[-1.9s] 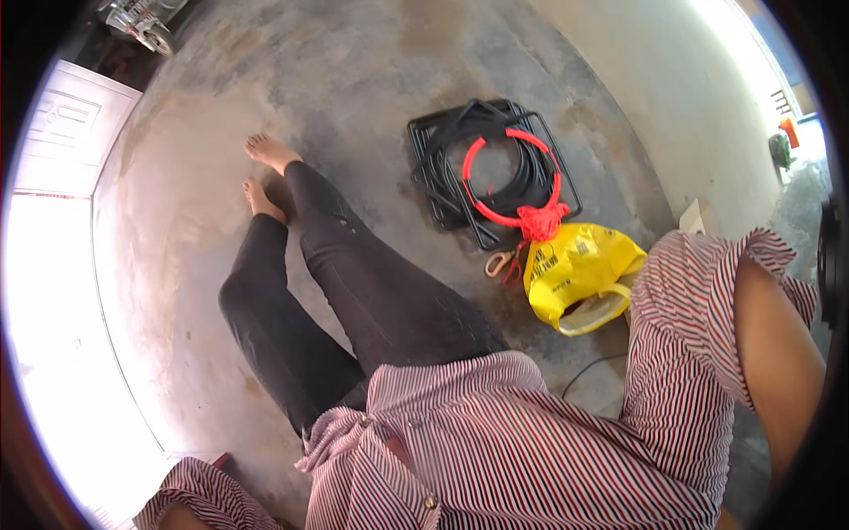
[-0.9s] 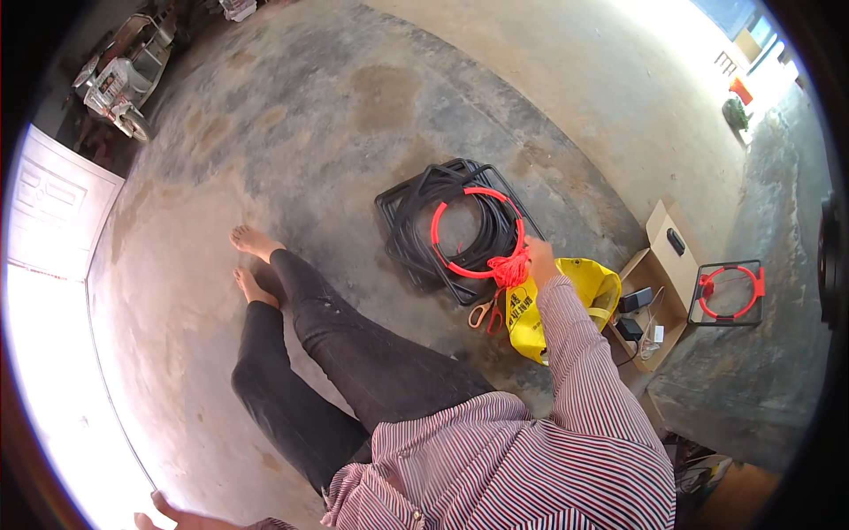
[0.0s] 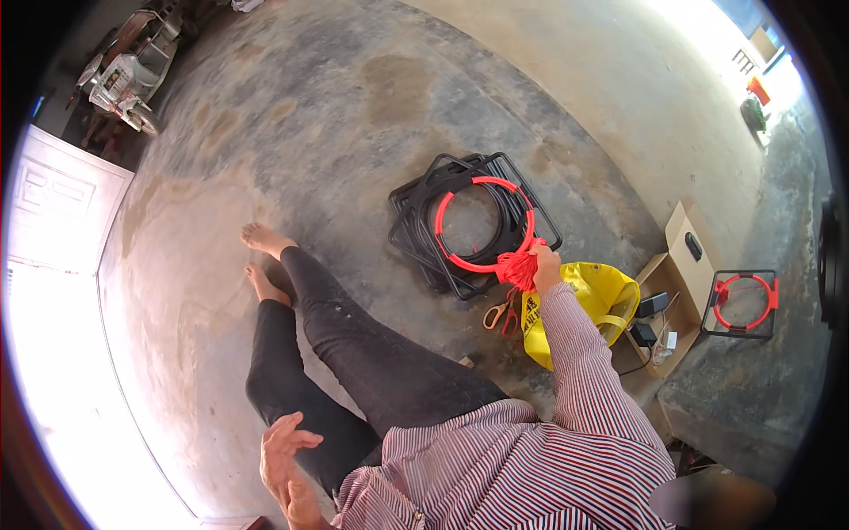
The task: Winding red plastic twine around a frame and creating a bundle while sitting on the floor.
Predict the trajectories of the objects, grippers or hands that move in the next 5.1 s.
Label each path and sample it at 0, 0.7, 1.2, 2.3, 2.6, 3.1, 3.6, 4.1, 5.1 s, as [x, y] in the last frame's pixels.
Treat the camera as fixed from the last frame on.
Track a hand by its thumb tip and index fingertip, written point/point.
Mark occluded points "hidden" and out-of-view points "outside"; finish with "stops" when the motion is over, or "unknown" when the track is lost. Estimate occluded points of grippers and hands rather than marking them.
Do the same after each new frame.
black square metal frame with red-wrapped ring: [483, 224] [454, 310] [334, 455] [345, 496] [342, 497] [342, 500] [343, 498] [343, 500] [348, 489]
bundle of red plastic twine: [517, 268] [485, 406] [390, 477] [380, 503] [377, 503] [379, 495] [388, 498] [369, 522] [367, 498]
left hand: [291, 480]/[289, 421] [397, 482]/[384, 444] [404, 424]/[383, 401] [402, 455]/[409, 450] [385, 453]/[398, 446] [404, 454]/[405, 452] [404, 451]/[403, 448] [399, 451]/[397, 450] [368, 446]/[382, 435]
right hand: [533, 249]/[537, 246] [526, 282]/[534, 269] [413, 397]/[403, 370] [412, 425]/[410, 416] [405, 433]/[404, 425] [410, 446]/[407, 437] [421, 457]/[419, 452] [430, 437]/[428, 431] [403, 423]/[386, 415]

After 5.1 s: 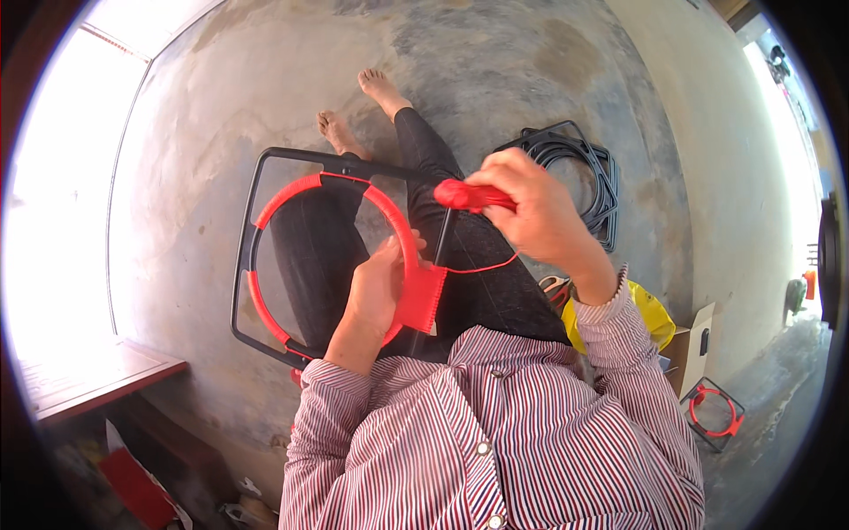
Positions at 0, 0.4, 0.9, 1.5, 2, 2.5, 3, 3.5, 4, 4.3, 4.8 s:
black square metal frame with red-wrapped ring: [337, 262] [333, 265] [331, 267] [330, 268] [314, 277] [310, 287] [313, 288] [311, 286] [301, 289] stops
bundle of red plastic twine: [474, 197] [453, 191] [426, 215] [455, 213] [677, 288] [477, 274] [494, 322] [733, 234] [474, 320] [402, 249] [459, 236]
left hand: [392, 238]/[419, 237] [385, 244]/[404, 216] [387, 241]/[419, 223] [408, 252]/[426, 236] [415, 257]/[415, 264] [406, 263]/[408, 265] [409, 255]/[416, 257] [400, 246]/[426, 260] [399, 270]/[410, 283] [408, 284]/[420, 290] [407, 277]/[415, 285]
right hand: [498, 203]/[487, 173] [430, 240]/[425, 227] [478, 268]/[483, 242] [491, 240]/[487, 225] [719, 283]/[682, 253] [459, 285]/[454, 257] [480, 336]/[475, 311] [751, 226]/[739, 208] [465, 326]/[448, 266] [420, 272]/[418, 162] [493, 203]/[493, 178]

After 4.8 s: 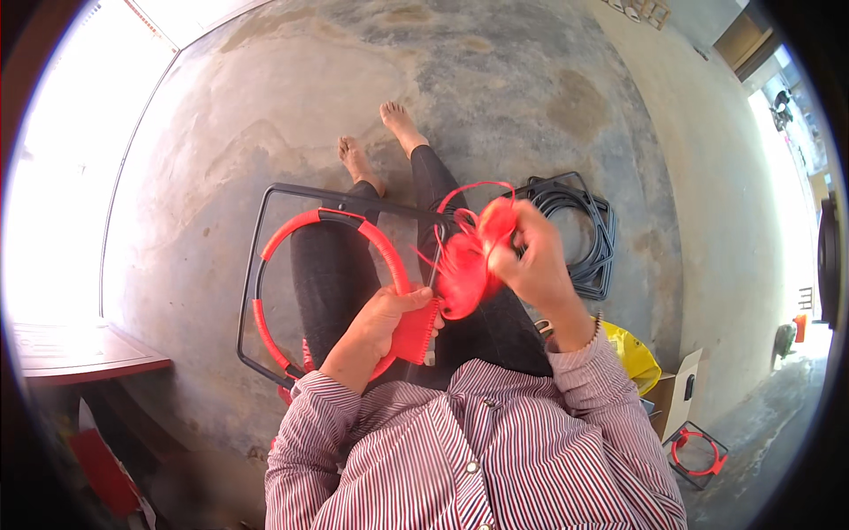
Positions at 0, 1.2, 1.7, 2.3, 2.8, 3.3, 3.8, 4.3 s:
black square metal frame with red-wrapped ring: [337, 293] [322, 309] [322, 310] [314, 317] [316, 313] stops
bundle of red plastic twine: [475, 258] [514, 336] [519, 307] [409, 233] [371, 256] [541, 320] [449, 309] [483, 378]
left hand: [428, 289]/[432, 297] [396, 285]/[412, 289] [392, 293]/[401, 296] [371, 293]/[359, 254] [353, 270]/[394, 274] [387, 291]/[397, 294] [394, 299]/[397, 301] [395, 293]/[401, 296]
right hand: [502, 236]/[503, 219] [502, 352]/[515, 342] [510, 294]/[514, 283] [395, 272]/[389, 257] [416, 303]/[417, 268] [584, 314]/[551, 283] [439, 312]/[433, 280] [467, 397]/[468, 385]

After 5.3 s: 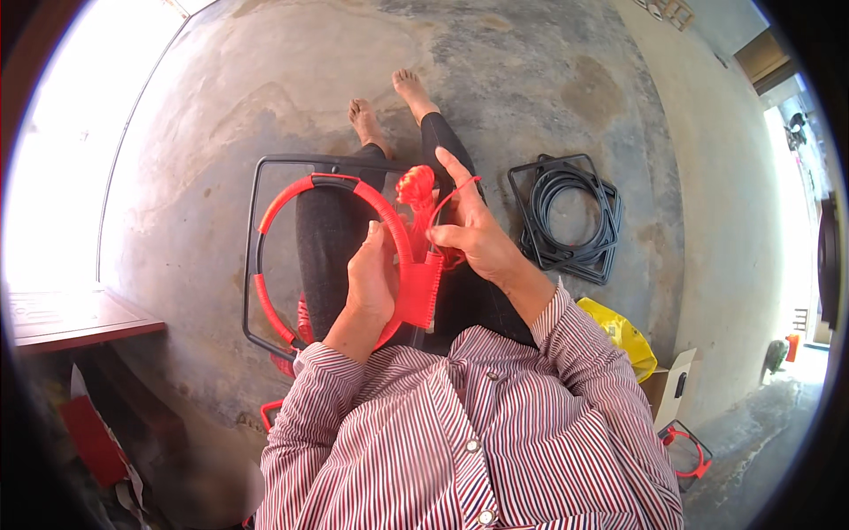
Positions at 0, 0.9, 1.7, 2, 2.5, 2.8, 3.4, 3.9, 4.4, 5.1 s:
black square metal frame with red-wrapped ring: [337, 262] [334, 256] [334, 259] [333, 256] [324, 256] [311, 251] [290, 247] [274, 238] [258, 229] [241, 218]
bundle of red plastic twine: [422, 212] [627, 290] [503, 303] [511, 286] [448, 182] [408, 167] [398, 166] [382, 180] [651, 288] [403, 259]
left hand: [367, 221]/[405, 217] [403, 231]/[416, 240] [419, 237]/[421, 243] [418, 245]/[414, 247] [376, 228]/[365, 198] [348, 215]/[379, 196] [343, 216]/[376, 212] [368, 229]/[372, 234] [346, 213]/[346, 219] [320, 205]/[331, 205]
right hand: [436, 236]/[437, 163] [650, 277]/[632, 261] [489, 317]/[501, 306] [499, 300]/[507, 287] [422, 209]/[413, 191] [429, 188]/[425, 151] [374, 192]/[373, 182] [408, 207]/[418, 195] [696, 272]/[658, 245] [371, 267]/[379, 248]

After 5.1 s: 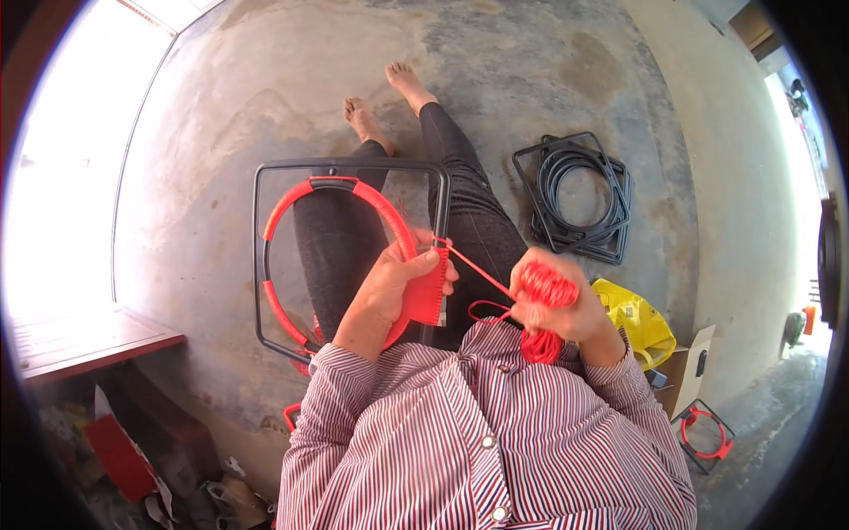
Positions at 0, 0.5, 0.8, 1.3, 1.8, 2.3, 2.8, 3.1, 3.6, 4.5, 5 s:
black square metal frame with red-wrapped ring: [345, 265] [331, 261] [322, 253] [316, 253] [315, 253] [296, 241] [276, 228] [271, 229] [266, 229] [253, 225] [257, 223]
bundle of red plastic twine: [545, 305] [517, 309] [562, 251] [466, 285] [402, 198] [434, 188] [595, 223] [408, 233] [435, 250] [322, 140] [337, 168]
left hand: [437, 248]/[441, 244] [421, 233]/[418, 243] [396, 223]/[413, 240] [388, 222]/[399, 229] [407, 234]/[410, 236] [382, 220]/[382, 224] [352, 204]/[355, 209] [348, 206]/[351, 211] [338, 201]/[341, 203] [293, 190]/[310, 162] [307, 191]/[326, 184]
right hand: [517, 313]/[522, 296] [490, 332]/[495, 316] [549, 228]/[550, 221] [458, 282]/[443, 243] [403, 208]/[408, 136] [442, 150]/[445, 145] [603, 191]/[596, 194] [391, 217]/[382, 187] [421, 260]/[427, 248] [323, 159]/[324, 130] [370, 181]/[374, 159]

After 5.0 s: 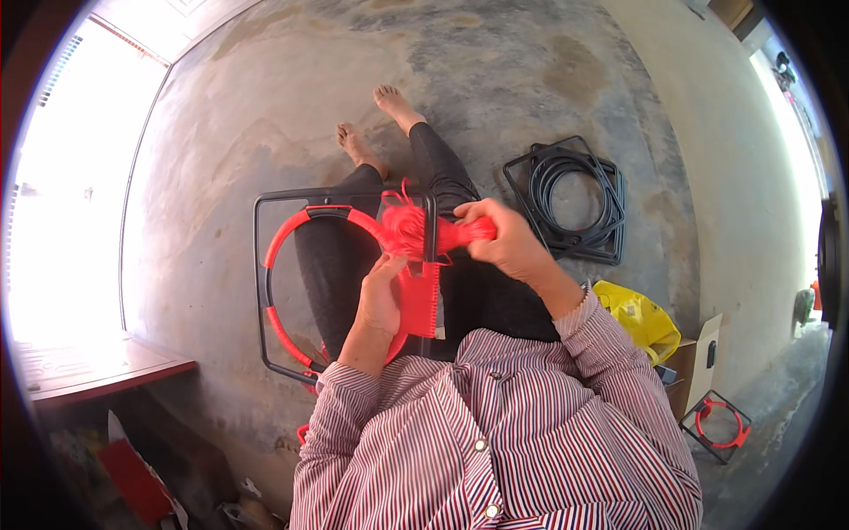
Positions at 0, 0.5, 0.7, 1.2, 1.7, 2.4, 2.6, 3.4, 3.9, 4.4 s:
black square metal frame with red-wrapped ring: [341, 288] [333, 285] [334, 288] [336, 286] [319, 282] [316, 289] [307, 287] [267, 219] [309, 160] [308, 239]
bundle of red plastic twine: [431, 232] [641, 244] [478, 289] [512, 291] [703, 235] [471, 305] [454, 303] [416, 309] [433, 341] [394, 347]
left hand: [396, 253]/[410, 244] [424, 256]/[427, 261] [421, 256]/[425, 263] [417, 249]/[427, 255] [383, 233]/[404, 252] [375, 276]/[402, 293] [381, 285]/[395, 293] [345, 304]/[339, 266] [336, 226]/[362, 198] [323, 253]/[350, 248]
right hand: [469, 246]/[467, 221] [638, 216]/[626, 180] [465, 275]/[464, 248] [497, 287]/[492, 251] [727, 225]/[723, 210] [451, 291]/[446, 260] [420, 301]/[421, 276] [381, 306]/[396, 279] [396, 331]/[428, 320] [357, 350]/[379, 329]

